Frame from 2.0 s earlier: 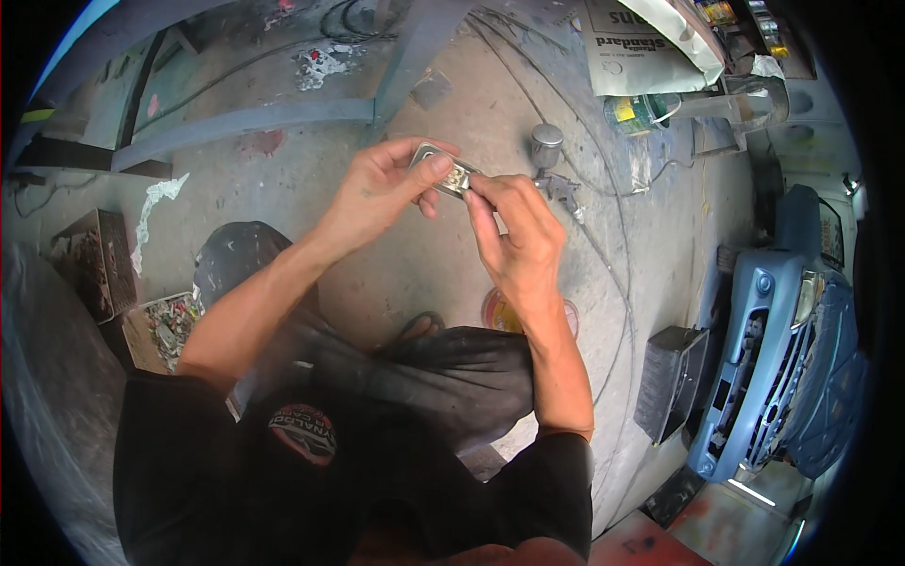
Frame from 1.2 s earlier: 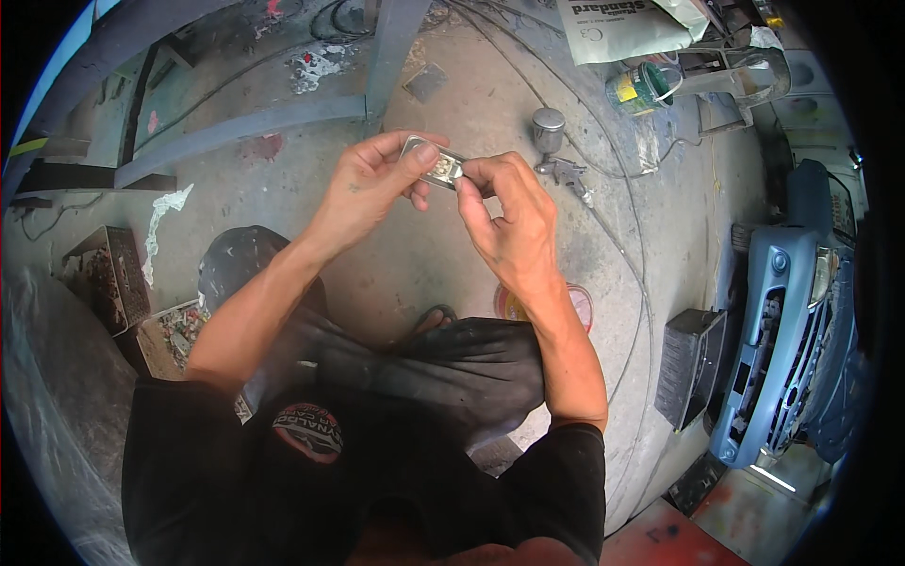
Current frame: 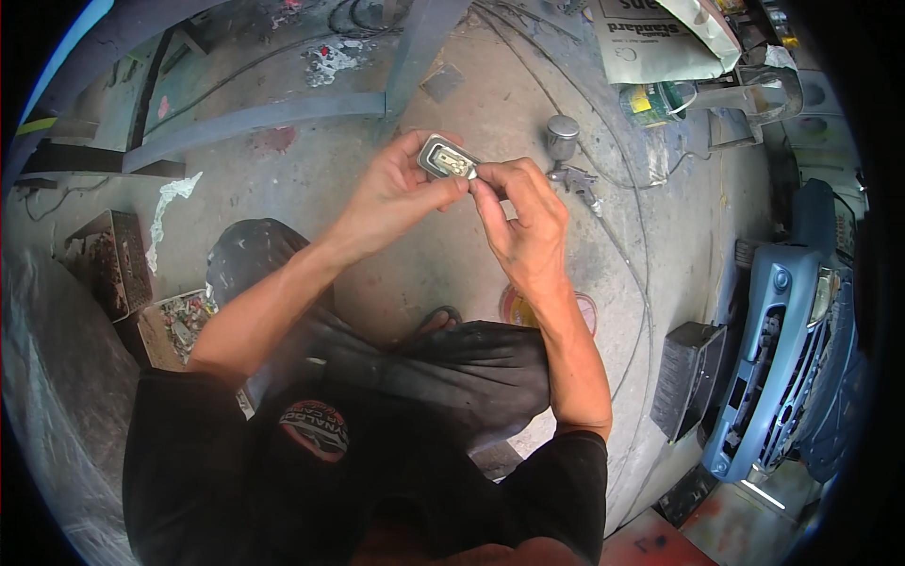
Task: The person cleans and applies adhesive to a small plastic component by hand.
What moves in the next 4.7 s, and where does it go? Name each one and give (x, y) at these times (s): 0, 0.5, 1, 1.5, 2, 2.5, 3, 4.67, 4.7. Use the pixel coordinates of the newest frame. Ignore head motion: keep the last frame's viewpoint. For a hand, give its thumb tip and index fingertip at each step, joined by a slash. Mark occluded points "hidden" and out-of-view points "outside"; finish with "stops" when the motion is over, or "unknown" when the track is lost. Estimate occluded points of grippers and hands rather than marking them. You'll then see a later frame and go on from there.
small rectangular plastic component: (448, 161) (442, 164) (439, 166) (436, 164) (439, 168) (448, 165) (443, 164) (458, 177) (455, 177)
left hand: (464, 181)/(463, 144) (460, 185)/(453, 148) (457, 189)/(444, 139) (446, 175)/(444, 142) (453, 190)/(452, 133) (458, 186)/(451, 121) (454, 183)/(456, 137) (466, 215)/(476, 138) (467, 215)/(476, 138)
right hand: (481, 187)/(485, 175) (472, 193)/(479, 177) (469, 195)/(476, 176) (460, 199)/(469, 176) (465, 199)/(478, 166) (468, 194)/(470, 169) (459, 199)/(467, 174) (481, 203)/(493, 184) (480, 203)/(492, 184)

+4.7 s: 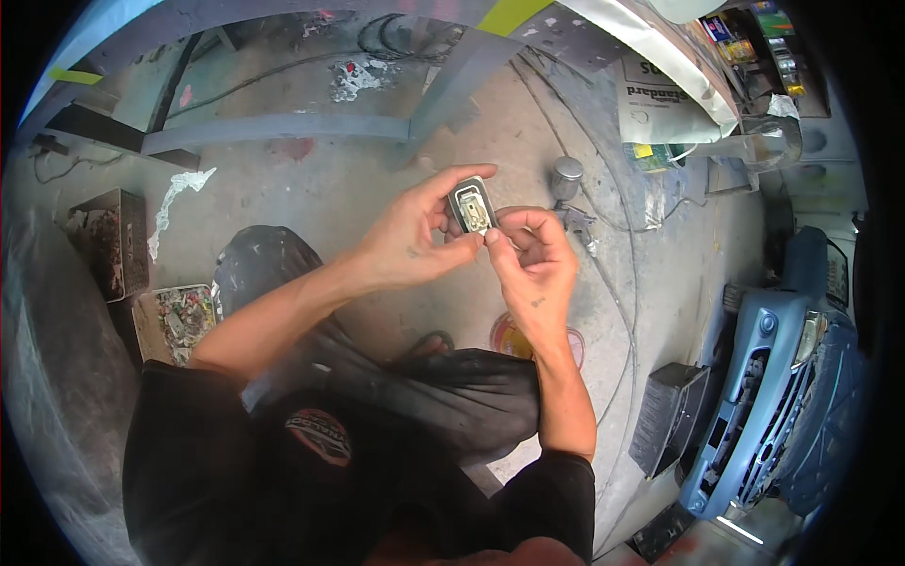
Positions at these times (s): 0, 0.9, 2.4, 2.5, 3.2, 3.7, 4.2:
small rectangular plastic component: (472, 208) (465, 211) (449, 201) (446, 201) (456, 224) (460, 258) (458, 268)
white glue bottle: hidden hidden outside outside (758, 107) (552, 292) (510, 290)
left hand: (479, 244)/(495, 174) (470, 243)/(482, 182) (453, 223)/(461, 182) (452, 225)/(461, 185) (456, 244)/(474, 210) (446, 282)/(480, 245) (445, 290)/(476, 257)
right hand: (492, 235)/(505, 218) (487, 242)/(498, 217) (659, 210)/(669, 207) (699, 196)/(713, 195) (763, 129)/(761, 117) (543, 310)/(561, 284) (527, 309)/(531, 278)

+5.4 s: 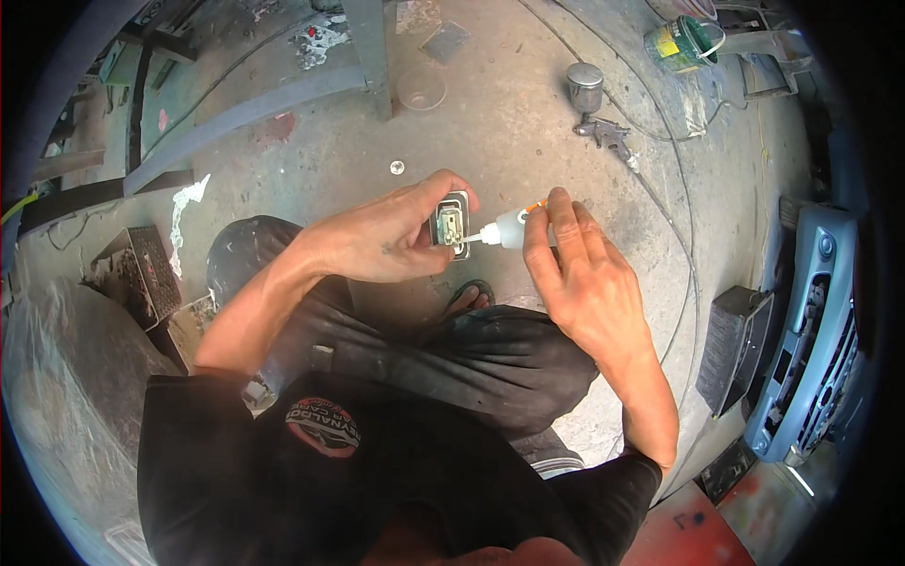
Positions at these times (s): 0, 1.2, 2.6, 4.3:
small rectangular plastic component: (451, 225) (448, 221) (448, 218) (429, 168)
left hand: (439, 253)/(471, 209) (438, 250)/(470, 205) (435, 249)/(469, 205) (427, 182)/(446, 146)

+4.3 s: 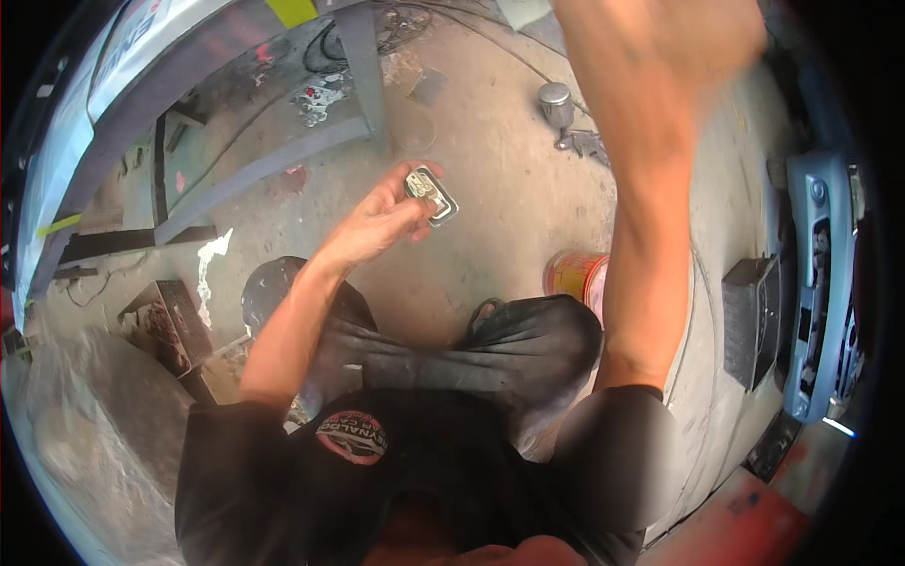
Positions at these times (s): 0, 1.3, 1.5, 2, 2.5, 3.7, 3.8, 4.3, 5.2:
small rectangular plastic component: (430, 195) (430, 181) (433, 180) (455, 173) (450, 164) (439, 169) (441, 169) (436, 162) (433, 164)
left hand: (430, 207)/(441, 176) (441, 192)/(435, 158) (431, 185)/(438, 154) (444, 199)/(436, 150) (439, 191)/(429, 146) (420, 188)/(420, 146) (423, 188)/(422, 146) (426, 185)/(415, 140) (420, 186)/(415, 139)

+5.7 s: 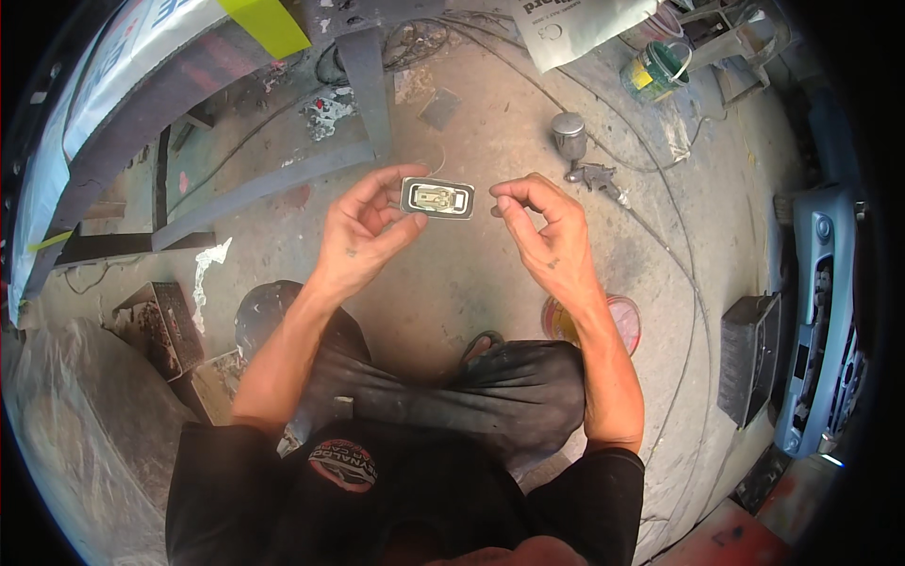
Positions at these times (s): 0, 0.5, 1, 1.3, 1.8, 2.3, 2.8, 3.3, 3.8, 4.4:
small rectangular plastic component: (437, 198) (438, 199) (438, 199) (438, 195) (433, 190) (422, 185) (413, 172) (412, 125) (427, 136) (422, 162)
left hand: (423, 220)/(422, 168) (424, 221)/(423, 170) (424, 218)/(422, 167) (424, 215)/(421, 167) (420, 209)/(417, 167) (408, 208)/(411, 159) (389, 197)/(401, 156) (372, 165)/(418, 124) (380, 159)/(468, 138) (401, 188)/(404, 166)
right hand: (509, 202)/(503, 196) (509, 202)/(504, 195) (509, 202)/(503, 195) (508, 202)/(502, 193) (509, 202)/(503, 188) (509, 201)/(502, 187) (508, 204)/(503, 191) (525, 204)/(518, 192) (530, 206)/(523, 193) (516, 198)/(510, 189)

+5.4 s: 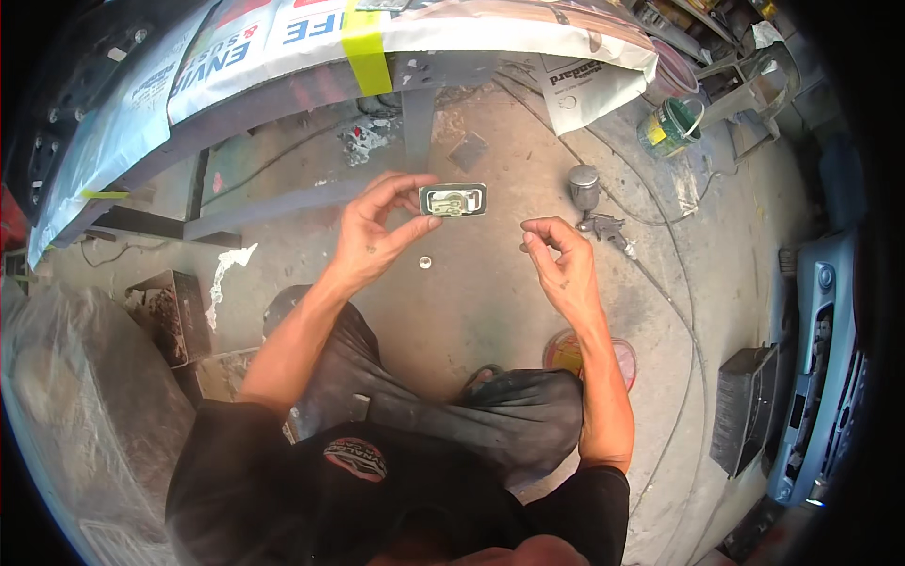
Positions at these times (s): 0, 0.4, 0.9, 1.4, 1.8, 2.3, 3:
small rectangular plastic component: (452, 200) (448, 208) (446, 195) (476, 246) stops
left hand: (437, 224)/(434, 180) (426, 226)/(427, 183) (430, 213)/(428, 187) (459, 261)/(466, 226) (458, 262)/(465, 227) stops
right hand: (530, 238)/(526, 228) (527, 239)/(525, 229) (526, 238)/(523, 230) (510, 255)/(509, 241) (505, 259)/(504, 245) stops

